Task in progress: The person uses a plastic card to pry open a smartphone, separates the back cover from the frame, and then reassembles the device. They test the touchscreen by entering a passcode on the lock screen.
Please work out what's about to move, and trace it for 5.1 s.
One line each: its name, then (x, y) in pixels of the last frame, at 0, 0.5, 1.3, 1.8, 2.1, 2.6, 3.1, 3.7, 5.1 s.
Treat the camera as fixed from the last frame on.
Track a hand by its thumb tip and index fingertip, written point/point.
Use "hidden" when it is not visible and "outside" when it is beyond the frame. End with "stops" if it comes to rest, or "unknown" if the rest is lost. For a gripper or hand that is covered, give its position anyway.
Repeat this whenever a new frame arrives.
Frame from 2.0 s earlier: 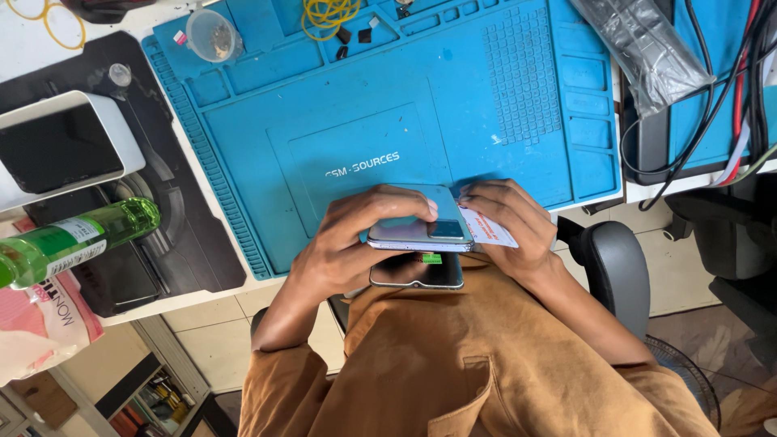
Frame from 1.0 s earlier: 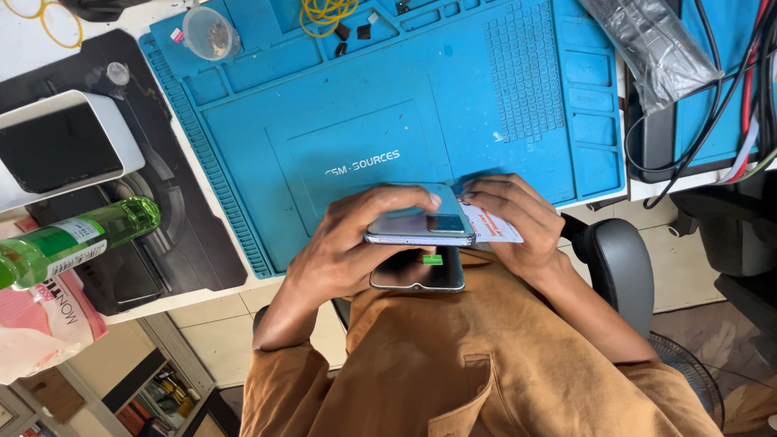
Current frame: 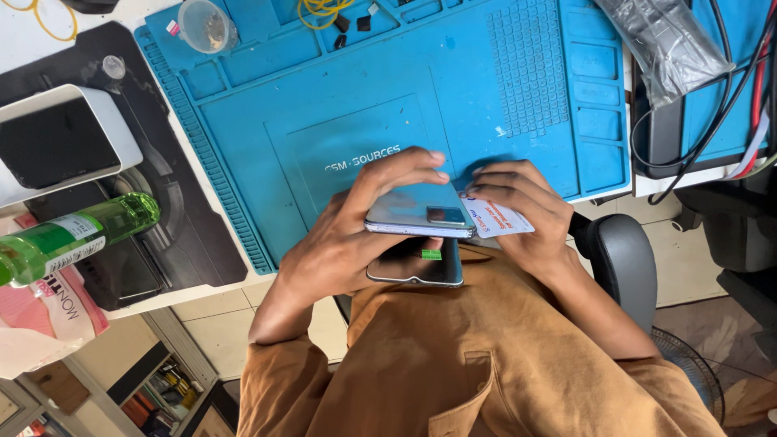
light blue smartphone body: (420, 210) (418, 208) (418, 207) (421, 209) (420, 209) (420, 207) (420, 174) (415, 174) (398, 98)
phone display panel with green sticker: (415, 261) (414, 260) (416, 261) (416, 261) (415, 262) (414, 262) (405, 226) (405, 224) (411, 131)
white plastic card: (497, 217) (497, 212) (496, 213) (492, 212) (491, 211) (511, 203) (521, 122) (522, 103) (522, 103)
left hand: (439, 252)/(435, 227) (441, 254)/(428, 227) (441, 259)/(430, 229) (443, 256)/(433, 229) (443, 258)/(431, 230) (444, 257)/(434, 231) (430, 237)/(429, 217) (431, 231)/(429, 214) (409, 106)/(404, 80)
right hand: (474, 207)/(476, 188) (483, 205)/(477, 185) (477, 204)/(476, 185) (479, 203)/(475, 183) (480, 203)/(475, 183) (488, 197)/(489, 187) (508, 166)/(586, 76) (472, 169)/(461, 155) (456, 153)/(467, 75)

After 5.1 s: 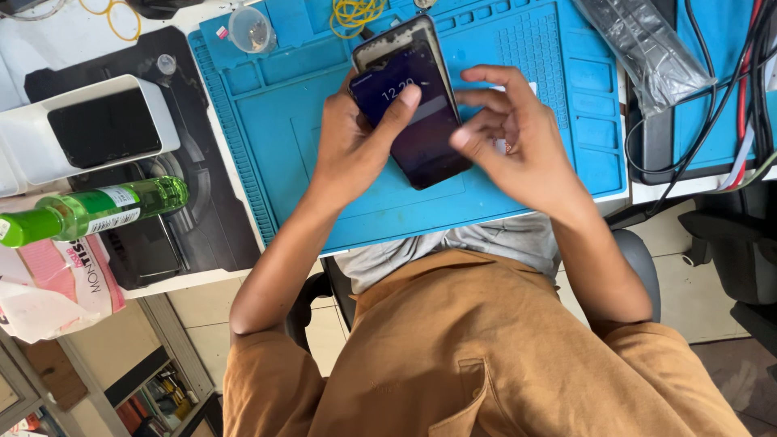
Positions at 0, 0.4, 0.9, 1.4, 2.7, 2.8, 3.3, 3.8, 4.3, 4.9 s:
light blue smartphone body: (403, 92) (404, 113) (383, 147) (410, 157) (382, 162) (378, 162) (368, 163) (375, 168) (397, 179) (397, 179)
phone display panel with green sticker: (413, 121) (410, 119) (429, 149) (472, 159) (514, 157) (516, 157) (530, 148) (536, 142) (538, 142) (543, 141)
left hand: (412, 96)/(409, 80) (403, 137)/(397, 108) (449, 199)/(408, 141) (473, 220)/(404, 136) (421, 207)/(356, 120) (416, 205)/(349, 118) (384, 211)/(315, 125) (380, 211)/(316, 136) (380, 220)/(330, 138) (416, 153)/(422, 137)
right hand: (451, 140)/(462, 76) (414, 179)/(440, 85) (427, 193)/(440, 109) (450, 197)/(465, 113) (469, 202)/(485, 117) (471, 201)/(487, 116) (485, 200)/(498, 113) (492, 188)/(509, 117) (496, 192)/(510, 113) (500, 196)/(513, 111)

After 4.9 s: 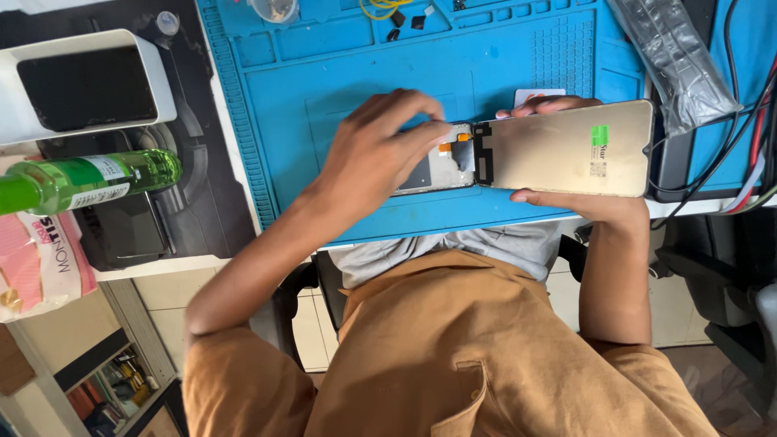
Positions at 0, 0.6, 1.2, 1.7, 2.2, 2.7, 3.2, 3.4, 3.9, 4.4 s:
phone display panel with green sticker: (565, 149) (554, 160) (555, 160) (553, 161) (553, 162) (550, 162) (550, 162) (550, 164) (553, 173) (586, 196)
thin clear adhesive liner strip: hidden (485, 124) (487, 124) hidden hidden hidden (552, 106) hidden hidden hidden
left hand: (434, 149)/(443, 132) (451, 139)/(463, 128) (457, 133)/(462, 126) (461, 139)/(472, 125) (467, 134)/(479, 121) (476, 129)/(502, 117) (498, 118)/(527, 104) (511, 120)/(538, 105) (536, 125)/(562, 102) (587, 120)/(629, 99)
right hand: (513, 201)/(539, 115) (502, 203)/(527, 121) (503, 205)/(529, 118) (501, 204)/(525, 118) (501, 204)/(521, 122) (501, 205)/(524, 134) (501, 204)/(523, 135) (502, 204)/(523, 132) (504, 206)/(525, 133) (507, 202)/(529, 127)

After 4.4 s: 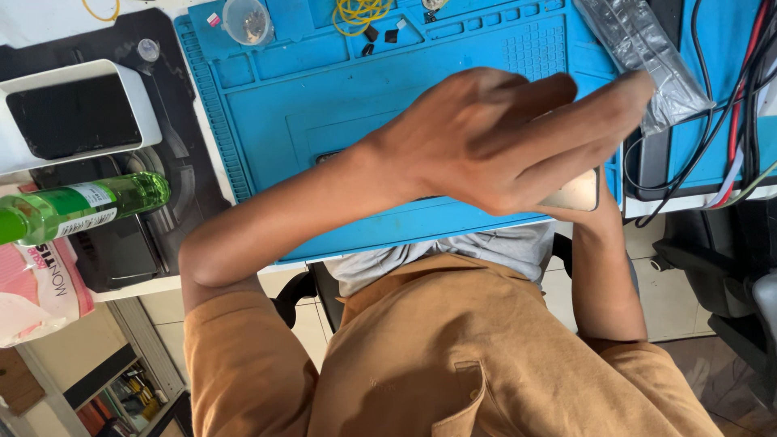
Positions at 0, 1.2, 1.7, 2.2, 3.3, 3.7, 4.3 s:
phone display panel with green sticker: (571, 194) (531, 168) (527, 159) stops
right hand: (493, 204)/(511, 129) (483, 210)/(495, 132) (484, 211)/(495, 124) (481, 214)/(491, 130) (479, 215)/(490, 127) stops

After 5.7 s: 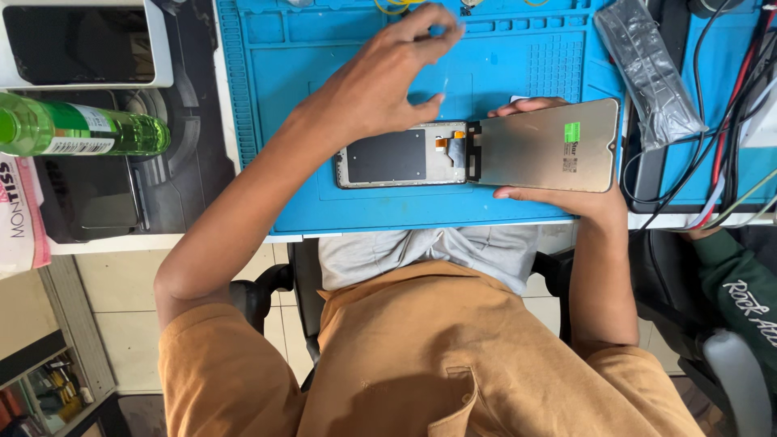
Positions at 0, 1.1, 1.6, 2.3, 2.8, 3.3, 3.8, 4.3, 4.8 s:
thin clear adhesive liner strip: (443, 87) hidden hidden hidden hidden (413, 35) hidden hidden hidden
left hand: (438, 100)/(456, 32) (423, 46)/(426, 45) (393, 21)/(399, 14) (362, 35)/(361, 38) (381, 26)/(393, 10) (408, 52)/(416, 2) (400, 35)/(405, 31) (394, 33)/(434, 1) (426, 48)/outside

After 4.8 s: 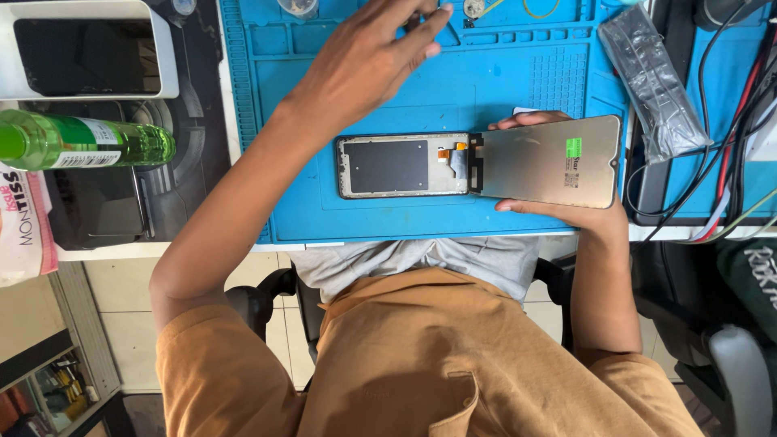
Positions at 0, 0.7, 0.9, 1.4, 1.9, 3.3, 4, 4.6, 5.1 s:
left hand: (430, 58)/(447, 3) (456, 95)/(471, 27) (488, 202)/(497, 91) (497, 207)/(504, 89) (499, 207)/(510, 91) (479, 224)/(470, 157) (474, 213)/(474, 194) (471, 211)/(468, 201) (474, 212)/(474, 205)
right hand: (494, 209)/(515, 124) (489, 214)/(519, 123) (492, 214)/(520, 123) (575, 209)/(588, 109) (680, 128)/(719, 24) (529, 233)/(547, 103) (519, 232)/(546, 105) (497, 221)/(531, 103) (489, 225)/(526, 108)

